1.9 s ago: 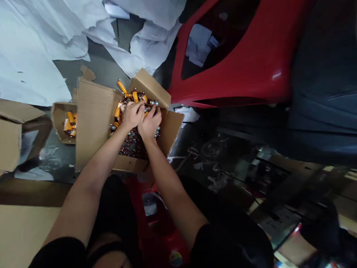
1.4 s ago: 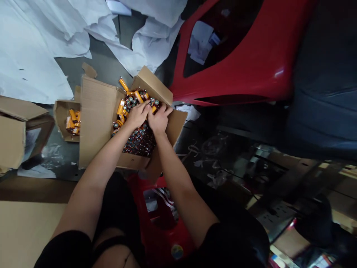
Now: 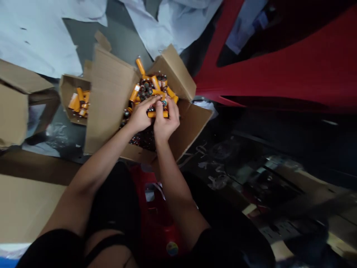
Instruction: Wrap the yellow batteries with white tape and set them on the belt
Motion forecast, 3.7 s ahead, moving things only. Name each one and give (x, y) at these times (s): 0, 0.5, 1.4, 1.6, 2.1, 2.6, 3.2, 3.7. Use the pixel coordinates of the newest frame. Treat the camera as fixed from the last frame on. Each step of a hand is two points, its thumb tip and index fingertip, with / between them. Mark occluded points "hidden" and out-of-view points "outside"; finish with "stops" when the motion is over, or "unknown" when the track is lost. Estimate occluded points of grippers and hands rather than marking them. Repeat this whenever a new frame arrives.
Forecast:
handful of yellow batteries: (159, 109) (68, 104) (76, 99) (76, 99) (76, 99) (76, 99) (76, 99) hidden
handful of yellow batteries: hidden hidden hidden hidden (146, 104) (146, 104) (150, 115) (68, 103)
left hand: (158, 109)/(163, 96) (70, 107)/(62, 86) (151, 123)/(148, 94) (154, 125)/(148, 98) (147, 127)/(147, 102) (144, 112)/(148, 99) (152, 111)/(152, 115) (44, 95)/(67, 93)
right hand: (160, 103)/(160, 93) (60, 98)/(60, 86) (140, 111)/(150, 96) (140, 115)/(149, 98) (142, 113)/(145, 99) (139, 109)/(142, 98) (141, 119)/(147, 117) (73, 114)/(64, 98)

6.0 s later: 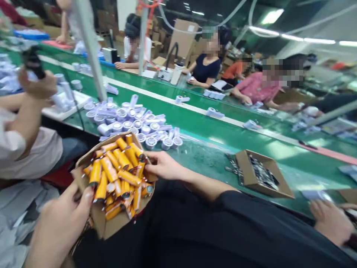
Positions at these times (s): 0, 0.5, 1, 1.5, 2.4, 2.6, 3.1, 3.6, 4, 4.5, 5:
small cardboard box of yellow batteries: (114, 181) (214, 148) stops
roll of white tape: hidden hidden hidden hidden (195, 162) (197, 160) (167, 146) (189, 149) (193, 151) (193, 154) (211, 151)
yellow battery: hidden hidden hidden hidden hidden hidden hidden (223, 132) (228, 132) (217, 145) (249, 139)
right hand: (147, 170)/(133, 161) (229, 158)/(222, 150) (198, 141)/(192, 138) (168, 136)/(166, 136) (224, 158)/(211, 147) (221, 151)/(209, 156) (217, 157)/(207, 166) (222, 140)/(214, 138) (224, 134)/(221, 131) (216, 153)/(213, 145) (253, 138)/(248, 138)

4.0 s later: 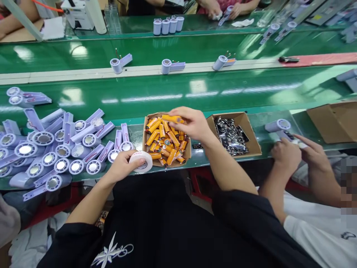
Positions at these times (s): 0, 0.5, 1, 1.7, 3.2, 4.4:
roll of white tape: (141, 162) (140, 168) (161, 152) (149, 149) (149, 149) (148, 157)
yellow battery: (172, 118) (152, 163) (192, 132) (205, 130) (153, 101) (184, 105)
lilac handheld fan housing: (126, 141) (126, 141) (126, 141) (129, 128) (147, 100) (177, 100)
left hand: (147, 159)/(144, 161) (145, 167)/(139, 170) (162, 157)/(162, 156) (126, 138)/(128, 128) (147, 106)/(149, 102) (154, 161)/(150, 160)
right hand: (167, 126)/(163, 122) (153, 174)/(149, 162) (192, 135)/(192, 127) (195, 131)/(210, 119) (179, 112)/(174, 110) (153, 162)/(150, 153)

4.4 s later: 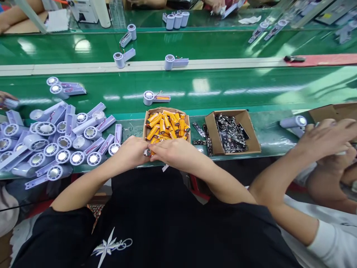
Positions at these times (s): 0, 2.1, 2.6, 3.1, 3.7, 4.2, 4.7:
roll of white tape: (148, 152) (155, 147) (152, 144) (129, 139) (142, 145) (146, 144) (147, 147)
yellow battery: hidden (148, 107) (171, 96) stops
yellow battery: hidden hidden hidden hidden (161, 130) (162, 145) (194, 118)
lilac handheld fan housing: hidden (143, 108) (162, 98) stops
left hand: (153, 155)/(150, 154) (145, 108)/(149, 101) (151, 151)/(150, 148) (130, 147)/(135, 145) (136, 148)/(143, 148) (141, 148)/(148, 147) (147, 151)/(155, 148)
right hand: (153, 156)/(150, 147) (149, 110)/(148, 109) (153, 165)/(159, 166) (153, 175)/(156, 175) (155, 141)/(159, 128) (149, 148)/(155, 138) (194, 120)/(196, 109)

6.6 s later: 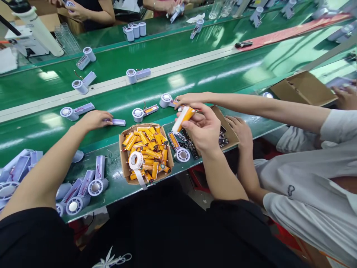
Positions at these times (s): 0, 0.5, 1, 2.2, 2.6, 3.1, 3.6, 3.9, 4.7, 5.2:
roll of white tape: (136, 160) (136, 160) (136, 160) (117, 169) (128, 173) (126, 177) (144, 171) (142, 167) stops
yellow battery: (184, 118) (122, 109) (122, 117) (153, 121) stops
yellow battery: hidden hidden hidden hidden (144, 160) (120, 200) (188, 126) (170, 127) (112, 118) (113, 123)
lilac handheld fan housing: (110, 121) (110, 119) (112, 119) (144, 121) stops
lilac handheld fan housing: (74, 112) (74, 112) (74, 112) (74, 112) (74, 112) (74, 112) (74, 112) (74, 112) (104, 120) (105, 121)
left hand: (111, 123)/(111, 123) (113, 113)/(114, 116) (118, 112)/(120, 115) (113, 180)/(121, 176) (122, 182)/(131, 178) (118, 186)/(132, 181) (147, 184)/(149, 178) (122, 112)/(119, 111) (113, 114)/(115, 114) (115, 113)/(118, 112)
right hand: (180, 123)/(187, 106) (122, 112)/(119, 106) (126, 120)/(123, 116) (142, 216)/(152, 214) (151, 156)/(155, 153) (144, 186)/(134, 170) (176, 131)/(185, 107) (170, 134)/(182, 111) (117, 121)/(115, 116) (122, 126)/(122, 125)

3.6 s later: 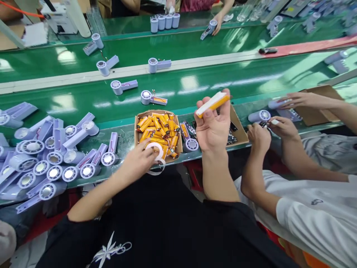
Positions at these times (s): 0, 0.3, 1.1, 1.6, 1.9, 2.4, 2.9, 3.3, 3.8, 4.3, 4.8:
roll of white tape: (154, 152) (154, 148) (154, 148) (154, 148) (154, 147) (131, 151) (141, 157) (145, 158) (139, 154) (171, 150) (174, 149)
yellow battery: (213, 104) (197, 103) (132, 99) (135, 101) (150, 102) stops
yellow battery: hidden hidden hidden hidden hidden hidden (171, 145) (170, 147) (167, 120) (179, 114) (192, 113)
lilac handheld fan housing: (122, 86) (122, 86) (127, 101) (130, 98) (144, 98) stops
left hand: (155, 164)/(158, 159) (140, 97)/(137, 96) (130, 98)/(131, 99) (135, 96)/(137, 96) (152, 154)/(151, 152) (126, 157)/(134, 154) (135, 162)/(144, 161) (134, 162)/(149, 161) (132, 161)/(145, 158) (163, 154)/(172, 156) (169, 155)/(175, 157)
right hand: (196, 113)/(207, 95) (189, 116)/(202, 100) (134, 105)/(132, 100) (140, 107)/(140, 108) (168, 163)/(168, 159) (165, 160)/(169, 153) (168, 153)/(167, 146) (174, 147)/(175, 140) (172, 109)/(164, 111) (184, 104)/(172, 113) (194, 104)/(177, 109)

